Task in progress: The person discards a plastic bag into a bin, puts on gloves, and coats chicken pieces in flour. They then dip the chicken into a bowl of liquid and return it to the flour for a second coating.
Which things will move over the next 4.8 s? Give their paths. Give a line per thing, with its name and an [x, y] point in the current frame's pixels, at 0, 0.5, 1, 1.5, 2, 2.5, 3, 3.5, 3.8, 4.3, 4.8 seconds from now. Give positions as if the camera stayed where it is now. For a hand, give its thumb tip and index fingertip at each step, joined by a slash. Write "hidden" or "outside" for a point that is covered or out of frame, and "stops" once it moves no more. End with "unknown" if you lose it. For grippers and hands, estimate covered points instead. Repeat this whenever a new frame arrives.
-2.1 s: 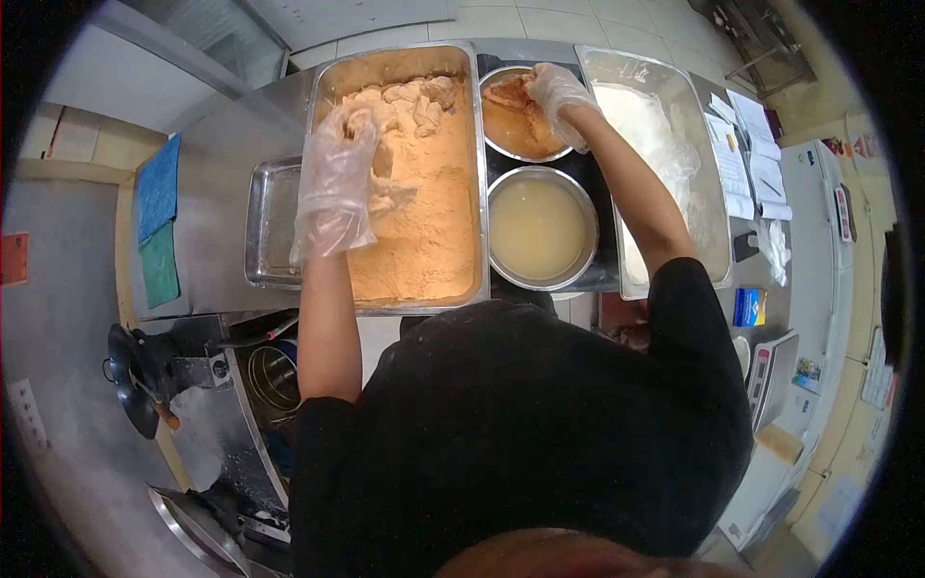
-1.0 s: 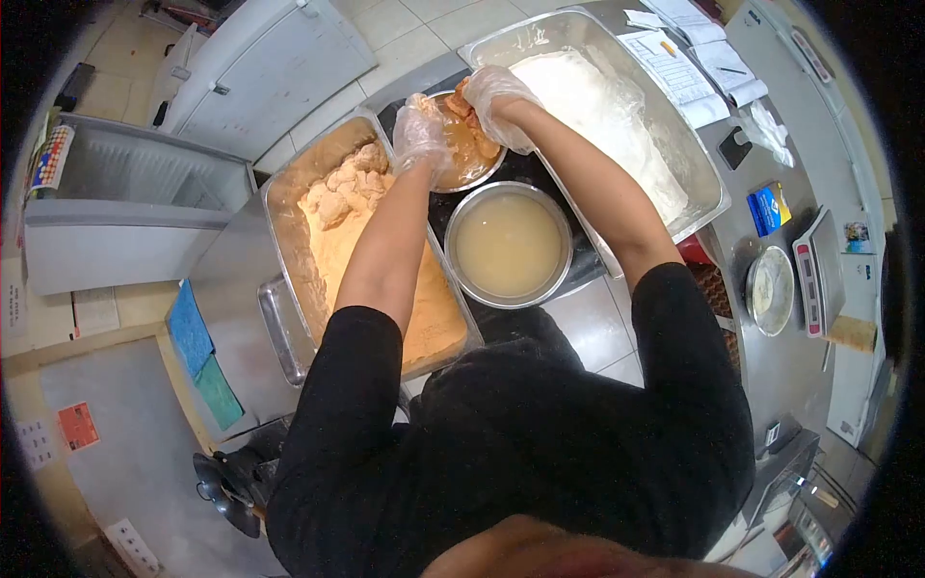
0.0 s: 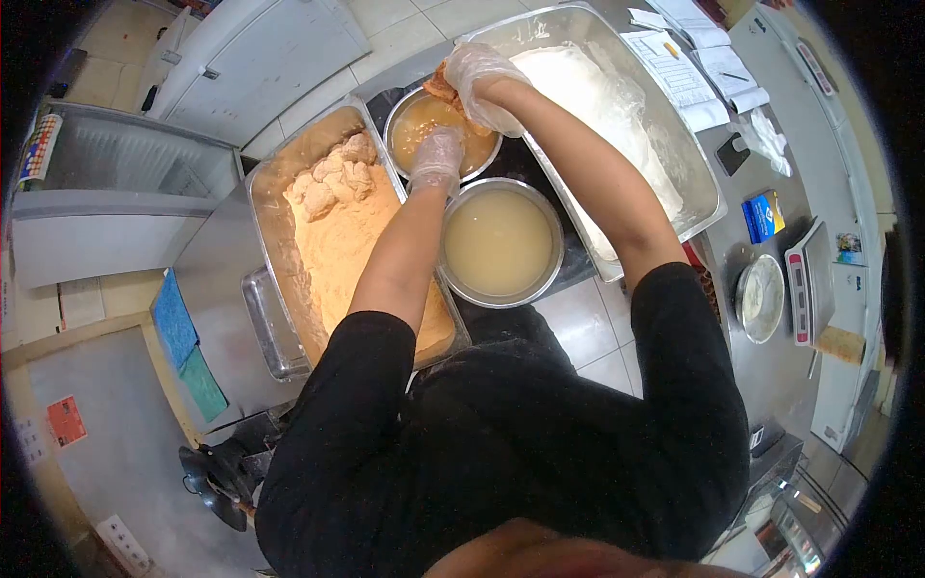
bunch of wet chicken pieces: [442, 87] [444, 87] [442, 101] [436, 119] [436, 117] [441, 113] [444, 119] [455, 108] [455, 109] [454, 111] [438, 107]
bunch of chicken pieces: [429, 113] [428, 117] [414, 110] [411, 110] [404, 100] [410, 111] [417, 123] [421, 127] [424, 129] [424, 118] [419, 125]
left hand: [457, 140]/[455, 138] [443, 119]/[438, 119] [417, 106]/[407, 111] [412, 100]/[407, 107] [413, 103]/[407, 104] [423, 104]/[418, 103] [426, 140]/[423, 132] [432, 145]/[429, 140] [435, 158]/[429, 154] [430, 143]/[428, 143] [410, 124]/[405, 119]
right hand: [428, 84]/[449, 77] [447, 82]/[454, 77] [449, 102]/[452, 91] [436, 114]/[444, 111] [438, 120]/[446, 118] [436, 114]/[450, 112] [444, 117]/[454, 115] [452, 110]/[462, 106] [455, 114]/[460, 108] [447, 108]/[459, 105] [440, 95]/[447, 92]

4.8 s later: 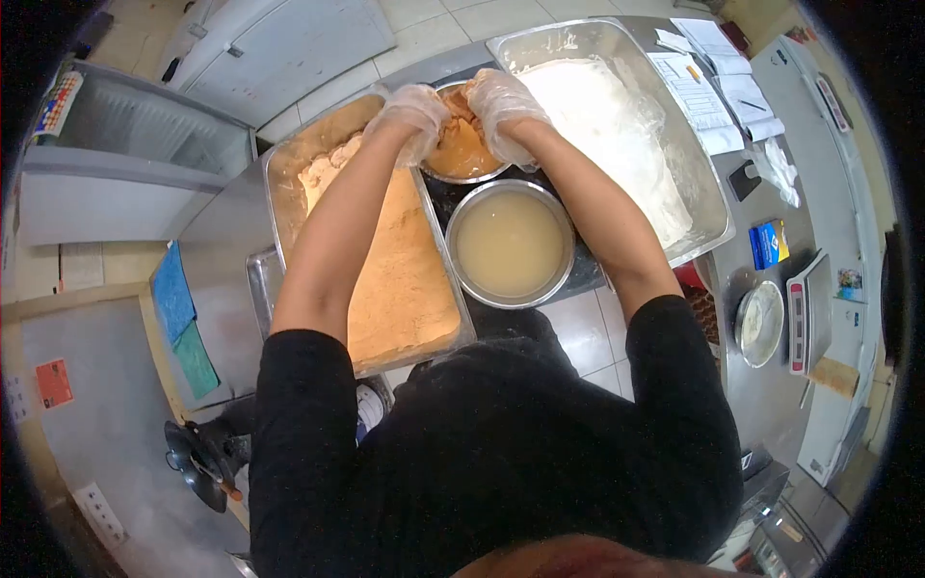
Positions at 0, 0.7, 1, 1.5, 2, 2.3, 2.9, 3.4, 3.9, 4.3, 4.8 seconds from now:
bunch of wet chicken pieces: [465, 104] [478, 104] [477, 105] [476, 105] [476, 110] [489, 102] [492, 101] [491, 102] [487, 107] [481, 103] [468, 100]
bunch of chicken pieces: [444, 120] [451, 118] [446, 119] [450, 124] [442, 136] [450, 136] [455, 127] [449, 136] [461, 143] [464, 126] [450, 123]
left hand: [435, 118]/[430, 112] [448, 103]/[436, 98] [439, 103]/[434, 100] [448, 108]/[439, 104] [433, 142]/[427, 138] [436, 129]/[432, 123] [450, 121]/[441, 115] [456, 137]/[435, 129] [462, 151]/[449, 145] [463, 140]/[448, 134] [452, 124]/[435, 115]
right hand: [469, 92]/[476, 91] [476, 92]/[486, 91] [478, 81]/[484, 86] [474, 86]/[482, 90] [479, 94]/[486, 96] [487, 89]/[491, 94] [487, 94]/[494, 100] [483, 103]/[495, 106] [483, 110]/[489, 112] [479, 96]/[487, 99] [465, 87]/[470, 87]

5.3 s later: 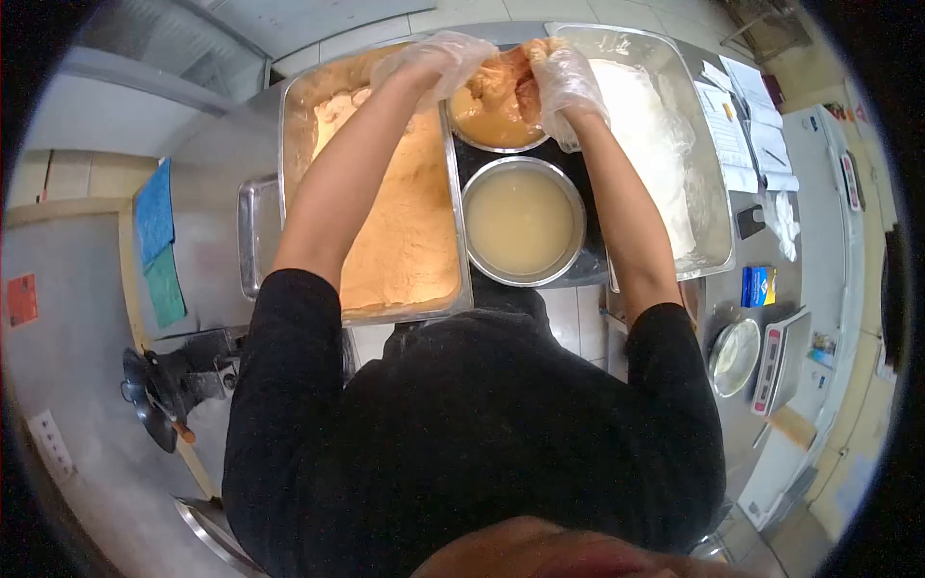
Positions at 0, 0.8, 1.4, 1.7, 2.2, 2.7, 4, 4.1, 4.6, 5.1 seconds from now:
bunch of wet chicken pieces: [526, 84] [526, 78] [528, 76] [524, 68] [370, 160] [379, 235] [396, 228] stops
bunch of chicken pieces: [493, 81] [499, 75] [508, 76] [507, 74] [338, 175] [350, 229] [348, 237] stops
bunch of flour-coated chicken pieces: hidden hidden [396, 100] [396, 100] [396, 100] [396, 100] [370, 107] [357, 141] [376, 154] [401, 185]
left hand: [490, 63]/[481, 66] [495, 52]/[497, 58] [498, 53]/[504, 54] [488, 54]/[496, 50] [312, 163]/[314, 166] [321, 240]/[315, 231] [336, 138]/[338, 134] [347, 143]/[350, 136] [339, 118]/[336, 111] [327, 106]/[324, 104]
right hand: [536, 51]/[536, 50] [533, 48]/[534, 53] [533, 39]/[540, 47] [530, 40]/[531, 42] [358, 123]/[373, 123] [373, 249]/[368, 218] [355, 152]/[360, 133] [346, 161]/[356, 145] [374, 164]/[386, 160] [391, 184]/[398, 177]

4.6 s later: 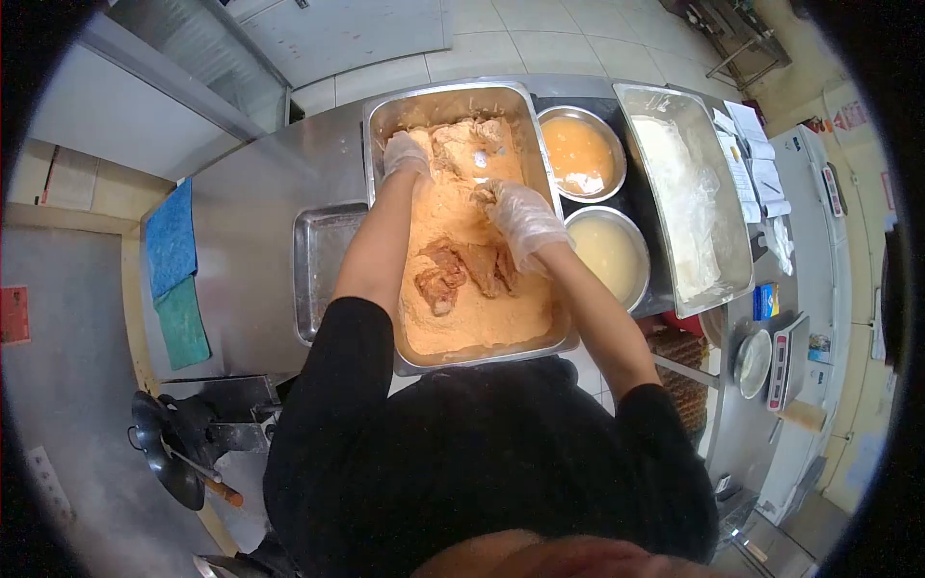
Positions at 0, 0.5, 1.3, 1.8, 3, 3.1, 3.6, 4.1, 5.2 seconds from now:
bunch of flour-coated chicken pieces: [488, 195] [525, 228] [523, 232] [519, 233] [525, 229] [527, 228] [529, 226] [527, 230] [506, 203]
bunch of flour-coated chicken pieces: [416, 142] [425, 147] [453, 171] [438, 178] [484, 131] [493, 125] [499, 136] [471, 163] [451, 175]
left hand: [417, 153]/[410, 146] [424, 138]/[416, 136] [454, 181]/[459, 176] [439, 183]/[444, 173] [491, 123]/[481, 113] [511, 126]/[506, 118] [503, 139]/[496, 136] [471, 159]/[464, 153] [454, 171]/[442, 168]
right hand: [490, 205]/[496, 202] [519, 227]/[518, 220] [518, 231]/[517, 228] [518, 236]/[518, 230] [529, 242]/[519, 222] [531, 244]/[522, 222] [532, 242]/[524, 224] [534, 241]/[527, 233] [511, 199]/[507, 190]

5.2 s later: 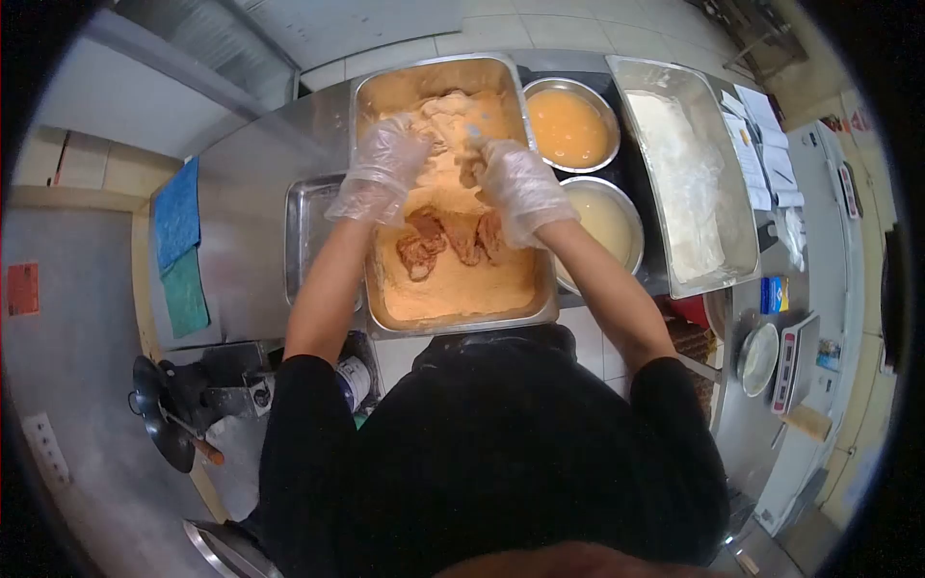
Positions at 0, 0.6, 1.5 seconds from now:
bunch of flour-coated chicken pieces: [476, 165] [570, 104] [548, 131]
bunch of flour-coated chicken pieces: [422, 139] [401, 159] [433, 165]
left hand: [423, 134]/[414, 133] [403, 156]/[402, 150] [434, 170]/[433, 155]
right hand: [480, 160]/[478, 153] [560, 93]/[559, 99] [547, 137]/[546, 133]

